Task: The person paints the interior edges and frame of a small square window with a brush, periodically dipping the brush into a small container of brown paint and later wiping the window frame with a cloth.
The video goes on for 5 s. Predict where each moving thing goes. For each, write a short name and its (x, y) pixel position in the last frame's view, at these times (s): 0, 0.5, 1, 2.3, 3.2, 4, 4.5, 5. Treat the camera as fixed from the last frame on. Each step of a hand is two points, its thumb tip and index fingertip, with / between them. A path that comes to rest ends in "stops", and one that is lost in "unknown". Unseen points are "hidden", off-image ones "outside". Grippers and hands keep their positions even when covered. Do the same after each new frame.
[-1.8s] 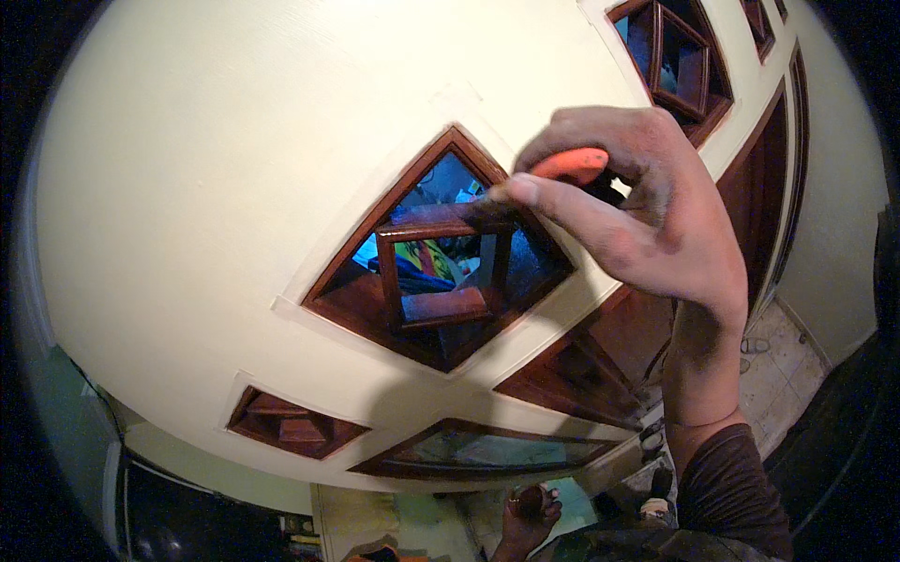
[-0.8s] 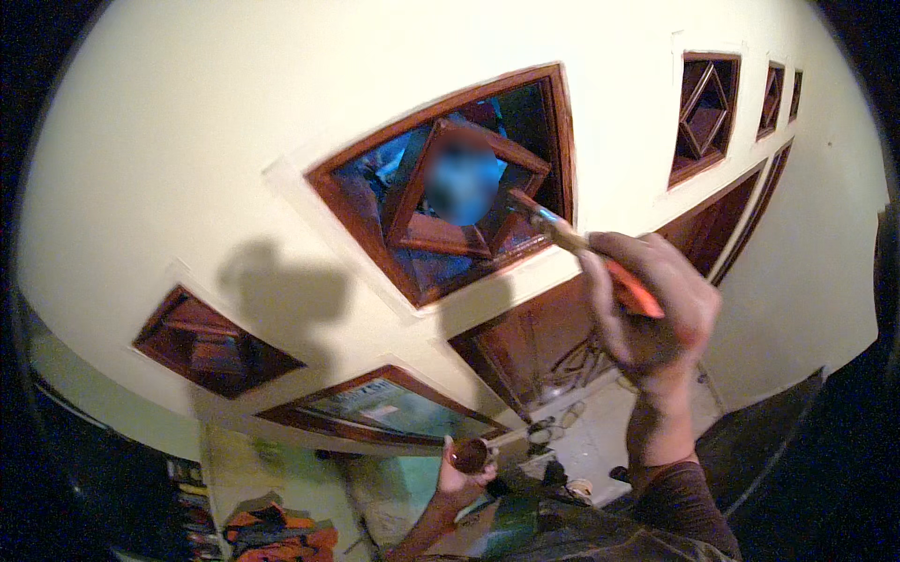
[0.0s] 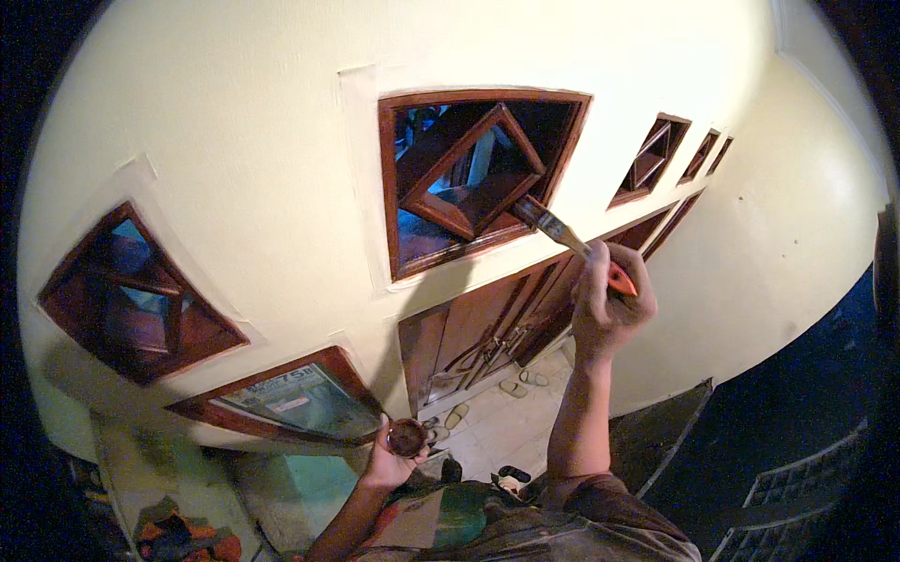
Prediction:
paintbrush with orange handle: (574, 244) (545, 223) (537, 231) (546, 235) (530, 264) (530, 262) (560, 259) (553, 290)
small cup of brown paint: (406, 437) (386, 448) (379, 462) (394, 476) (393, 487) (396, 479) (404, 476) (403, 471)
left hand: (381, 418)/(415, 424) (360, 425)/(401, 435) (349, 441)/(388, 441) (366, 453)/(401, 458) (364, 465)/(401, 471) (370, 458)/(405, 463) (372, 459)/(410, 462) (378, 453)/(413, 455)
right hand: (592, 241)/(595, 244) (554, 230)/(546, 221) (543, 238)/(534, 228) (548, 239)/(543, 232) (535, 273)/(530, 267) (532, 252)/(529, 269) (563, 247)/(555, 267) (562, 290)/(556, 292)

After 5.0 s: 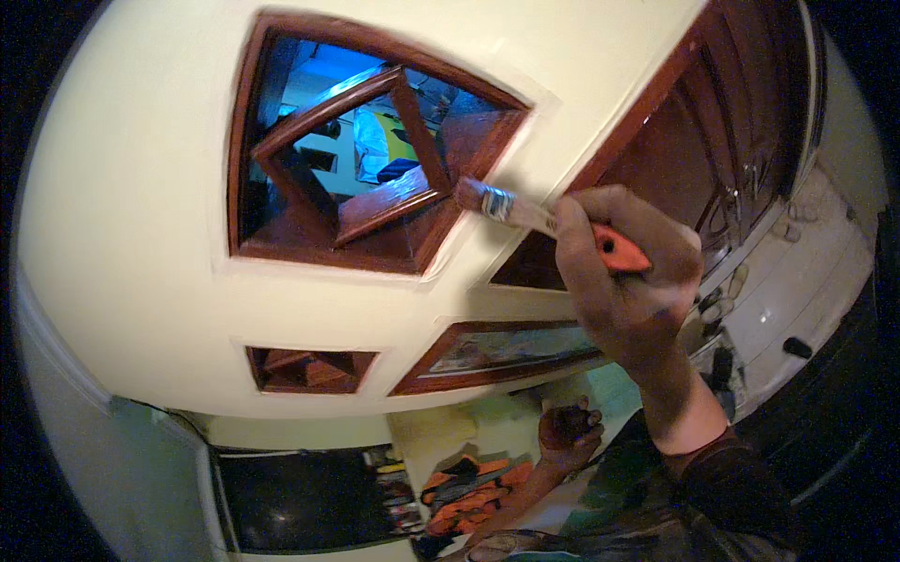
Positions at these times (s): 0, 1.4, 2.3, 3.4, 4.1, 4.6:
paintbrush with orange handle: (546, 222) (424, 289) (263, 303) (240, 243) (282, 21) (386, 278)
small cup of brown paint: (570, 423) (624, 388) (601, 385) (582, 393) (577, 395) (570, 405)
left hand: (545, 405)/(582, 404) (608, 358)/(636, 370) (578, 361)/(608, 372) (558, 376)/(580, 373) (552, 378)/(579, 376) (549, 390)/(578, 390)
right hand: (568, 210)/(564, 216) (444, 293)/(418, 295) (238, 334)/(254, 292) (241, 250)/(229, 229) (266, 12)/outside (373, 263)/(424, 268)

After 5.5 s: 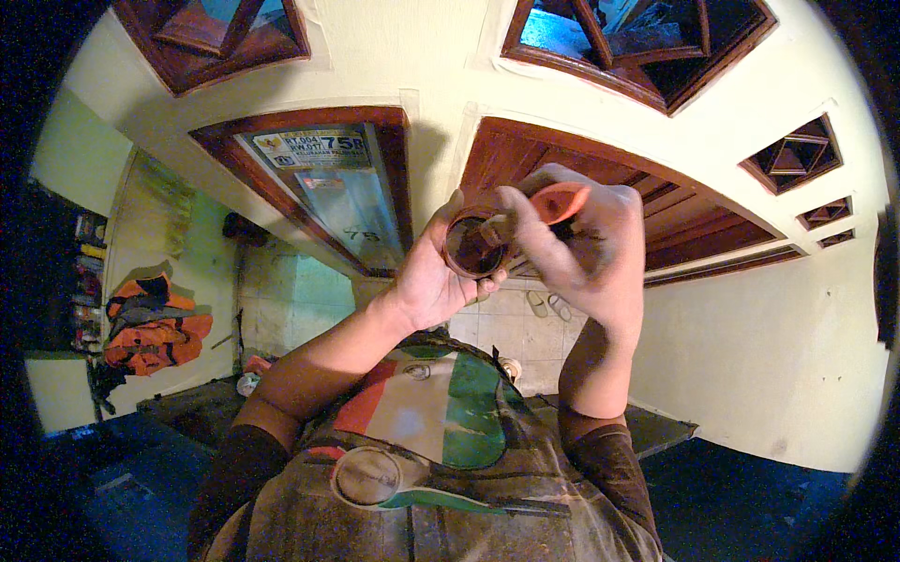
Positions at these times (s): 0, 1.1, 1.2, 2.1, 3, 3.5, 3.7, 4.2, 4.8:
paintbrush with orange handle: (523, 218) (611, 240) (615, 244) (585, 301) (759, 184) (775, 96) (782, 96) (789, 87) (801, 95)
small cup of brown paint: (477, 244) (497, 248) (500, 250) (504, 251) (472, 256) (424, 255) (420, 254) stops
left hand: (456, 201)/(500, 213) (477, 202)/(522, 231) (478, 202)/(523, 235) (487, 203)/(531, 229) (453, 217)/(490, 242) (406, 222)/(445, 246) (401, 222)/(440, 246) (398, 220)/(436, 245) (396, 219)/(432, 244)
right hand: (515, 199)/(533, 218) (639, 205)/(632, 235) (644, 208)/(639, 239) (579, 332)/(599, 290) (776, 228)/(768, 198) (769, 93)/(785, 98) (776, 94)/(792, 98) (785, 82)/(795, 89) (812, 104)/(806, 99)

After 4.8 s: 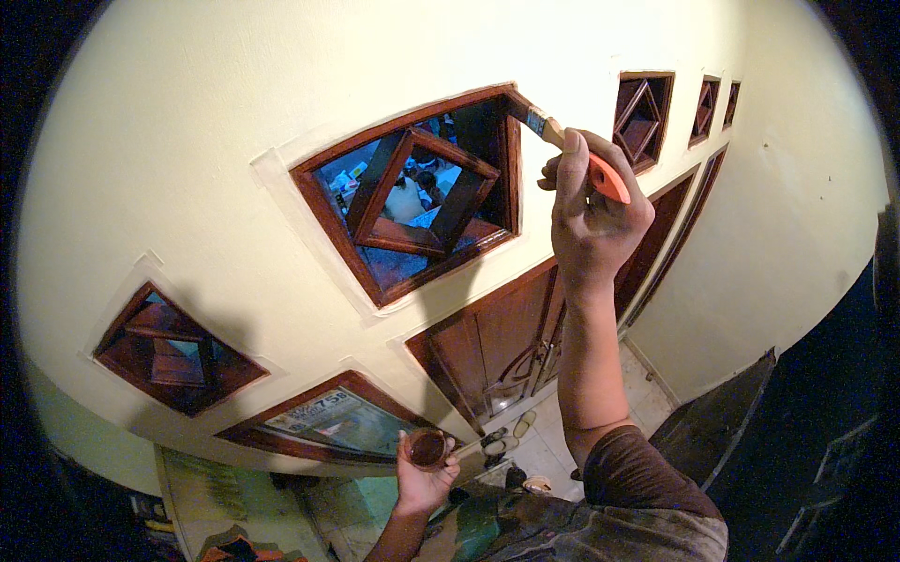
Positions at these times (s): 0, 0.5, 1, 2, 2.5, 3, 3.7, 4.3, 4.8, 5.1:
paintbrush with orange handle: (562, 140) (563, 128) (559, 171) (539, 203) (539, 216) (532, 214) (525, 276) (532, 265) (520, 267) (516, 278)
small cup of brown paint: (427, 448) (429, 448) (429, 446) (435, 450) (437, 454) (435, 454) (427, 459) (432, 466) stops
left hand: (400, 434)/(435, 437) (402, 433)/(438, 437) (404, 429)/(439, 434) (412, 435)/(445, 440) (414, 437)/(446, 442) (411, 436)/(442, 443) (404, 439)/(440, 445) (406, 444)/(449, 451) stops
right hand: (574, 138)/(571, 134) (573, 125)/(568, 122) (568, 163)/(566, 159) (539, 212)/(548, 200) (539, 229)/(546, 214) (533, 232)/(539, 216) (526, 283)/(531, 273) (528, 282)/(542, 267) (514, 285)/(529, 267) (510, 294)/(523, 276)

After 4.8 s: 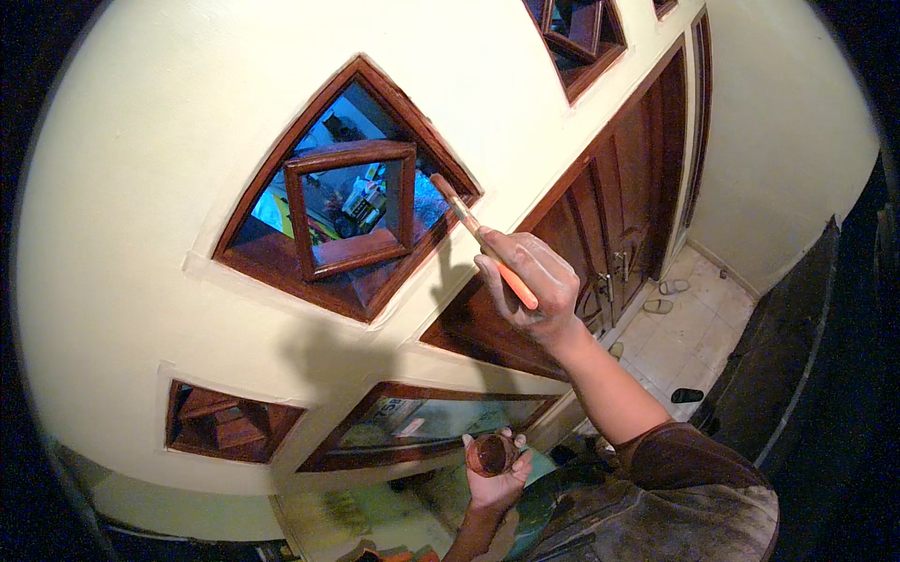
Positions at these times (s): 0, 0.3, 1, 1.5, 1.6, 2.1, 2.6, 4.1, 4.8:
paintbrush with orange handle: (480, 236) (482, 248) (491, 246) (472, 211) (477, 213) (483, 207) (489, 223) (492, 236) (416, 324)
right hand: (483, 257)/(487, 233) (484, 268)/(487, 245) (490, 266)/(497, 239) (478, 235)/(481, 209) (485, 231)/(486, 211) (492, 226)/(490, 209) (503, 238)/(500, 221) (499, 234)/(500, 228) (424, 312)/(424, 309)

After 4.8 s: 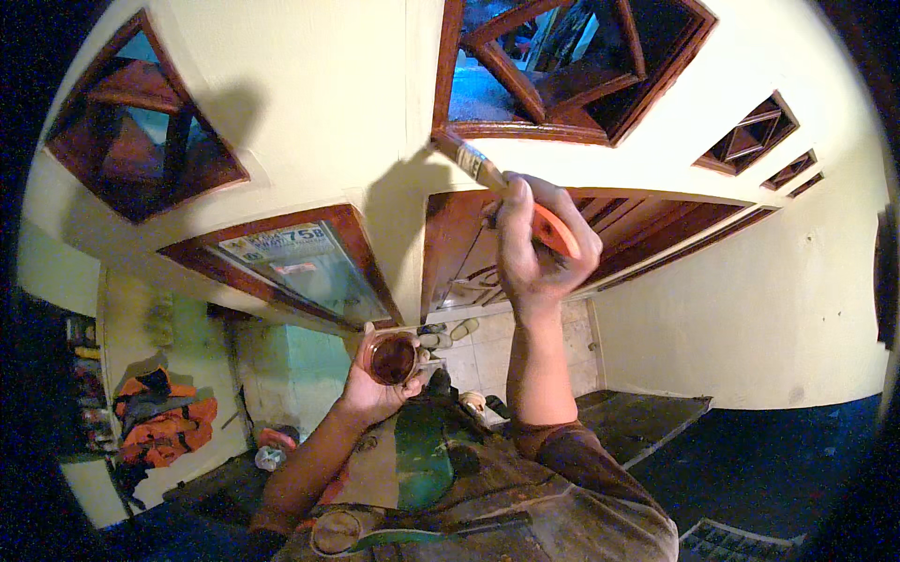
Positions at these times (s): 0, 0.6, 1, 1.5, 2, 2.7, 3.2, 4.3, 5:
paintbrush with orange handle: (501, 187) (481, 185) (475, 188) (502, 111) (518, 51) (653, 15) (752, 89) (765, 99) (748, 115)
small cup of brown paint: (392, 358) (397, 355) (396, 355) (382, 341) (382, 331) (382, 335) (383, 337) (392, 346) (399, 353)
left hand: (364, 325)/(412, 339) (365, 322)/(415, 341) (368, 318)/(416, 338) (359, 308)/(409, 326) (360, 301)/(409, 321) (363, 302)/(408, 322) (362, 305)/(407, 326) (371, 313)/(417, 335) (376, 321)/(422, 340)
right hand: (526, 185)/(523, 182) (502, 194)/(500, 188) (484, 189)/(489, 181) (509, 130)/(527, 106) (518, 63)/(540, 37) (681, 28)/(667, 20) (775, 99)/(756, 91) (789, 112)/(770, 102) (759, 123)/(746, 115)

